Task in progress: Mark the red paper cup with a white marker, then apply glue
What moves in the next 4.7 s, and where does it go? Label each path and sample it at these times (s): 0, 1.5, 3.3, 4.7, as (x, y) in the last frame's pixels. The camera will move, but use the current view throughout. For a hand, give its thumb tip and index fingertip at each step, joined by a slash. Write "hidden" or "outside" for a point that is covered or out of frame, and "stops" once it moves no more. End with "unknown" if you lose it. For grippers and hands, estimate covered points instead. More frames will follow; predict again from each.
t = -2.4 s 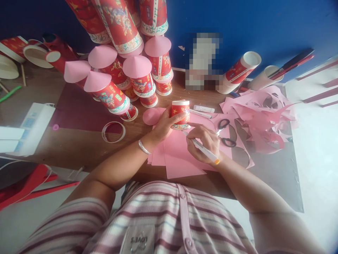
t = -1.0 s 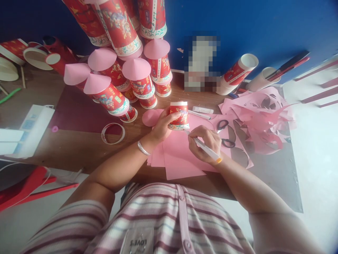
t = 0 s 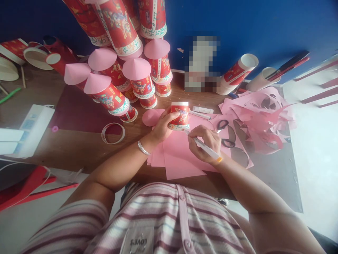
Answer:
left hand: (180, 114)/(182, 114) (181, 124)/(184, 117) unknown

